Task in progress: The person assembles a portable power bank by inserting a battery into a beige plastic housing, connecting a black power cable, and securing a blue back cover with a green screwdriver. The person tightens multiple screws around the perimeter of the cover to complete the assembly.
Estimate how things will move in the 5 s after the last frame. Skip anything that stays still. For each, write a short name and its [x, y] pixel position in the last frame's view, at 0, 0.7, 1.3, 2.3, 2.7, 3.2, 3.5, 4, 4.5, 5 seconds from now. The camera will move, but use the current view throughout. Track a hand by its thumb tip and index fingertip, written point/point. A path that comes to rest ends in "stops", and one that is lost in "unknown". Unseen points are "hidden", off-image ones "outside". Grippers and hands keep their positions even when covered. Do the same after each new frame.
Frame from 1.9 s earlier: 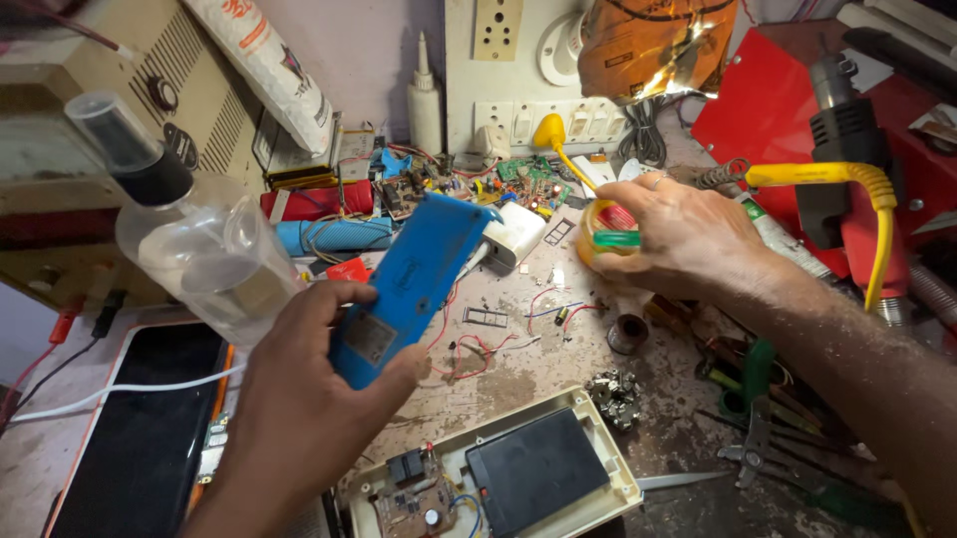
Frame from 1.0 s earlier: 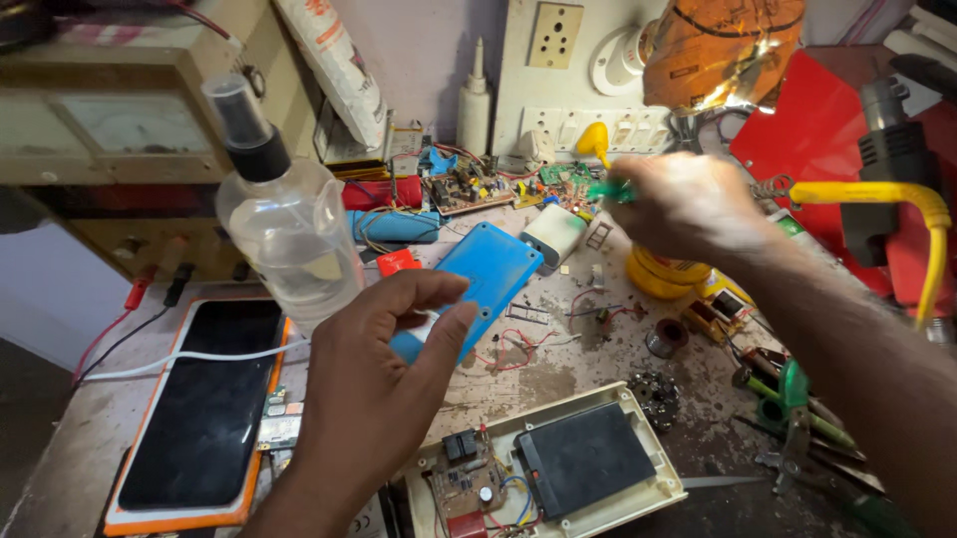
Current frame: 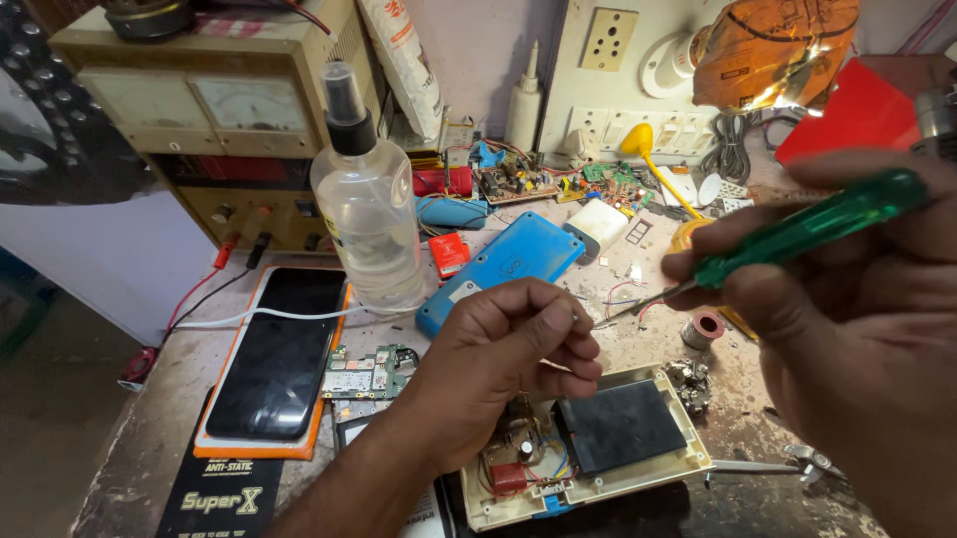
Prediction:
green screwdriver: [763, 247] [746, 249] [627, 335] [590, 379] [587, 386] [588, 398] [591, 394] [585, 398] [573, 380] [579, 410]
left hand: [558, 303]/[579, 327] [581, 314]/[599, 335] [558, 423]/[557, 408] [527, 461]/[546, 422] [523, 437]/[530, 380] [527, 424]/[546, 361] [534, 429]/[550, 363] [547, 427]/[560, 424] [537, 427]/[547, 428] [541, 429]/[554, 417]
right hand: [743, 278]/[789, 186] [720, 283]/[828, 142] [626, 365]/[634, 280] [598, 405]/[596, 336] [578, 422]/[566, 333] [606, 429]/[546, 336] [604, 423]/[549, 336] [614, 409]/[564, 351] [590, 415]/[533, 327] [605, 428]/[532, 372]

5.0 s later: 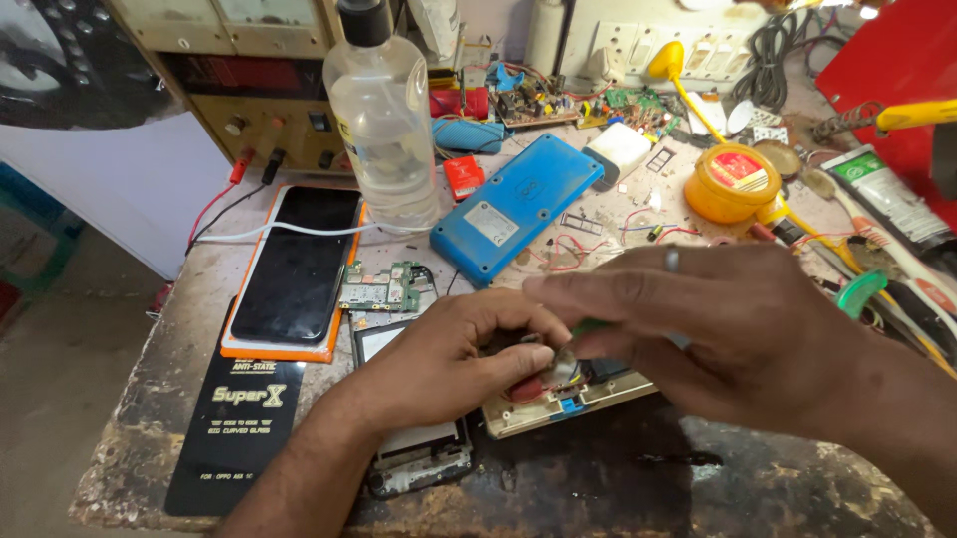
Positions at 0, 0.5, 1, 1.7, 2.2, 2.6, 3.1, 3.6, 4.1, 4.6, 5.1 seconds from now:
green screwdriver: [586, 329] [591, 324] [597, 324] [589, 336] [598, 322] [598, 315] [596, 314] [581, 315] [796, 287] [736, 281] [736, 281]
beige housing with battery and circuit board: [583, 374] [585, 369] [590, 366] [589, 369] [591, 364] [593, 364] [584, 374] [563, 380] [589, 342] [609, 326] [605, 335]
left hand: [549, 357]/[562, 348] [554, 357]/[547, 288] [551, 359]/[543, 301] [552, 364]/[549, 298] [552, 363]/[543, 303] [549, 361]/[540, 304] [551, 360]/[540, 277] [541, 356]/[531, 289] [554, 450]/[488, 272] [532, 389]/[549, 255] [544, 382]/[565, 259]
right hand: [611, 350]/[541, 288] [614, 345]/[552, 260] [624, 359]/[561, 266] [626, 346]/[556, 284] [615, 347]/[558, 260] [619, 330]/[569, 257] [596, 342]/[580, 263] [568, 338]/[572, 262] [773, 274]/[770, 257] [672, 352]/[677, 294] [587, 405]/[593, 350]

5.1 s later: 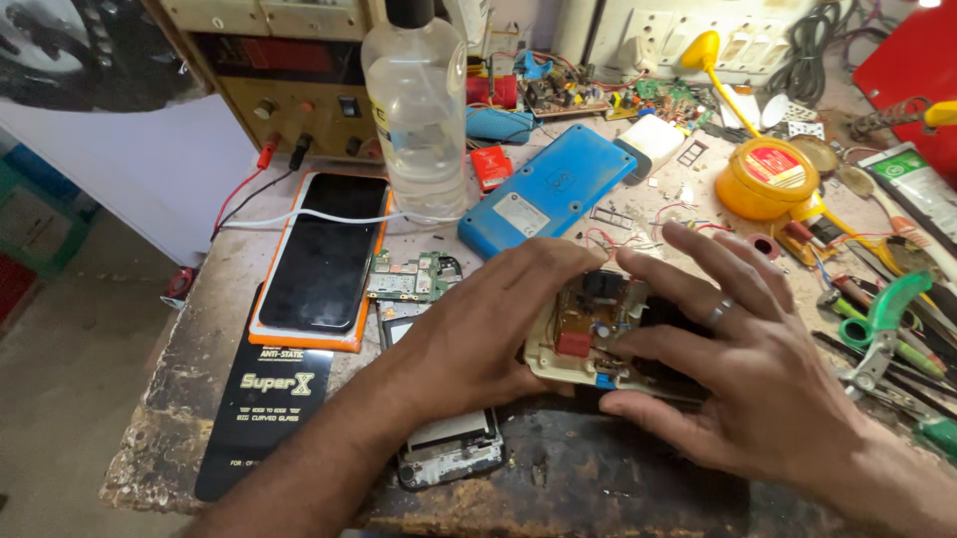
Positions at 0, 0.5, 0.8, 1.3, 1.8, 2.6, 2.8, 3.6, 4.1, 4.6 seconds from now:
beige housing with battery and circuit board: [636, 332] [632, 328] [630, 330] [631, 322] [638, 312] [632, 334] [633, 343] [634, 341] [641, 343] [640, 345]
left hand: [569, 378]/[597, 254] [565, 386]/[566, 355] [563, 395]/[563, 363] [566, 400]/[555, 361] [579, 372]/[553, 218] [558, 384]/[560, 253] [562, 394]/[577, 258] [593, 422]/[578, 261] [602, 403]/[585, 268] [586, 406]/[588, 256]
right hand: [614, 403]/[621, 347] [627, 399]/[633, 338] [631, 408]/[616, 355] [615, 398]/[614, 338] [656, 398]/[678, 234] [670, 426]/[680, 280] [663, 425]/[674, 285] stops

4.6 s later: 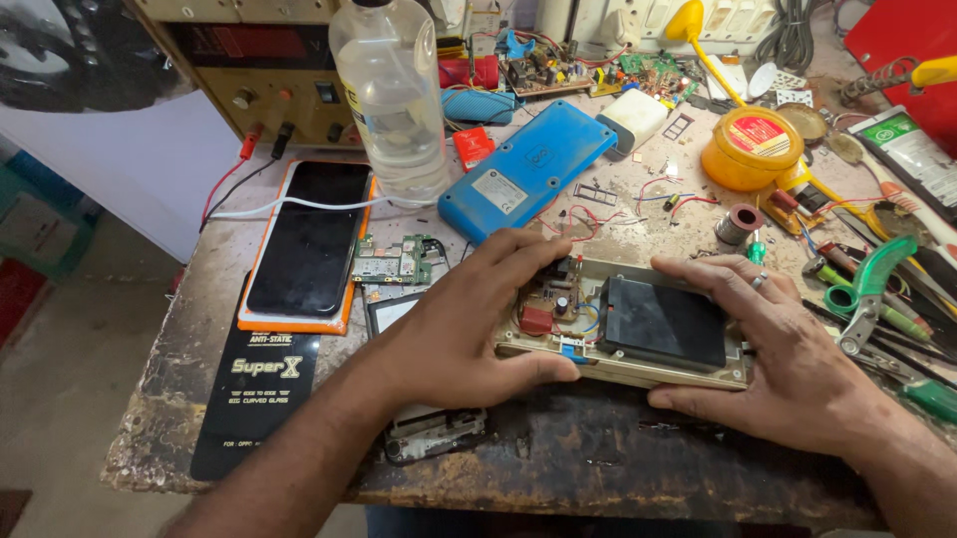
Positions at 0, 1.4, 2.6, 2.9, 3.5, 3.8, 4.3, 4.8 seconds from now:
beige housing with battery and circuit board: [628, 321] [627, 323] [623, 332] [620, 336] [614, 327] [638, 291] [608, 308] [492, 252]
left hand: [573, 382]/[572, 234] [591, 407]/[564, 217] [563, 276]/[574, 256] [577, 273]/[572, 272] [506, 269]/[492, 243] [594, 392]/[565, 378] [624, 332]/[584, 267] [461, 249]/[507, 241]
right hand: [660, 400]/[663, 261] [658, 402]/[663, 263] [676, 410]/[674, 266] [671, 414]/[670, 272] [663, 404]/[665, 265] [678, 379]/[699, 234] [672, 418]/[690, 298] [671, 389]/[661, 348]

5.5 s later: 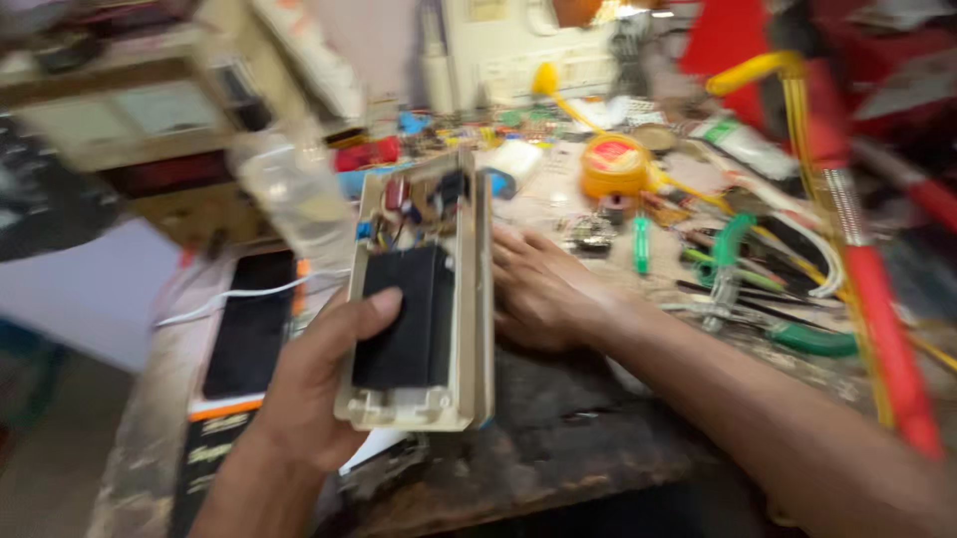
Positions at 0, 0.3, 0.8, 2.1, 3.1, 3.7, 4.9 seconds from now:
beige housing with battery and circuit board: [416, 299] [486, 311] [502, 334] [501, 355] [501, 355] [501, 355] [498, 340]
black power cable: hidden hidden hidden outside [698, 191] [752, 307] [630, 298]
left hand: [385, 299]/[424, 280] [477, 296]/[490, 268] [502, 328]/[485, 268] outside [442, 161]/[470, 100] [624, 234]/[672, 163] [515, 335]/[460, 240]
right hand: [489, 313]/[471, 257] [573, 284]/[528, 251] outside outside [638, 131]/[631, 119] [648, 197]/[635, 270] [583, 279]/[584, 284]

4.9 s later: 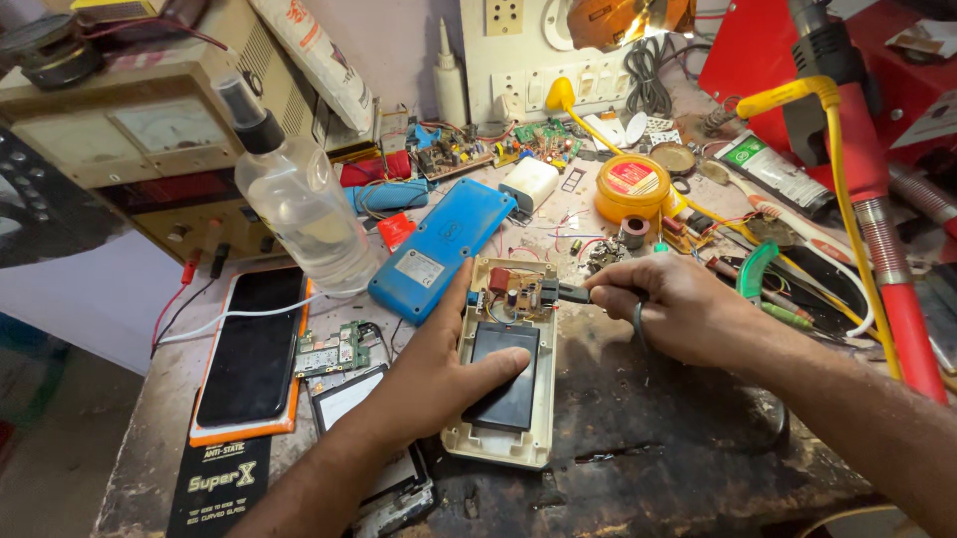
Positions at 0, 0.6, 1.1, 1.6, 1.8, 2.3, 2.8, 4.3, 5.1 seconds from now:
beige housing with battery and circuit board: [504, 362] [511, 369] [520, 366] [517, 358] [522, 351] [529, 339] [510, 327] [512, 309] [512, 309]
black power cable: [640, 321] [650, 321] [648, 318] [632, 295] [682, 299] [666, 183] [632, 286] [680, 327] [673, 325]
left hand: [522, 359]/[468, 258] [529, 367]/[469, 267] [541, 365]/[471, 259] [537, 355]/[448, 262] [578, 411]/[452, 268] [548, 447]/[455, 310] [514, 417]/[460, 295] [491, 404]/[375, 286] [475, 393]/[395, 305]
right hand: [592, 300]/[593, 304] [588, 311]/[583, 283] [592, 310]/[585, 283] [613, 266]/[599, 235] [706, 222]/[739, 186] [599, 113]/[578, 107] [547, 89]/[544, 94] [518, 18]/[530, 35] [501, 8]/[522, 22]

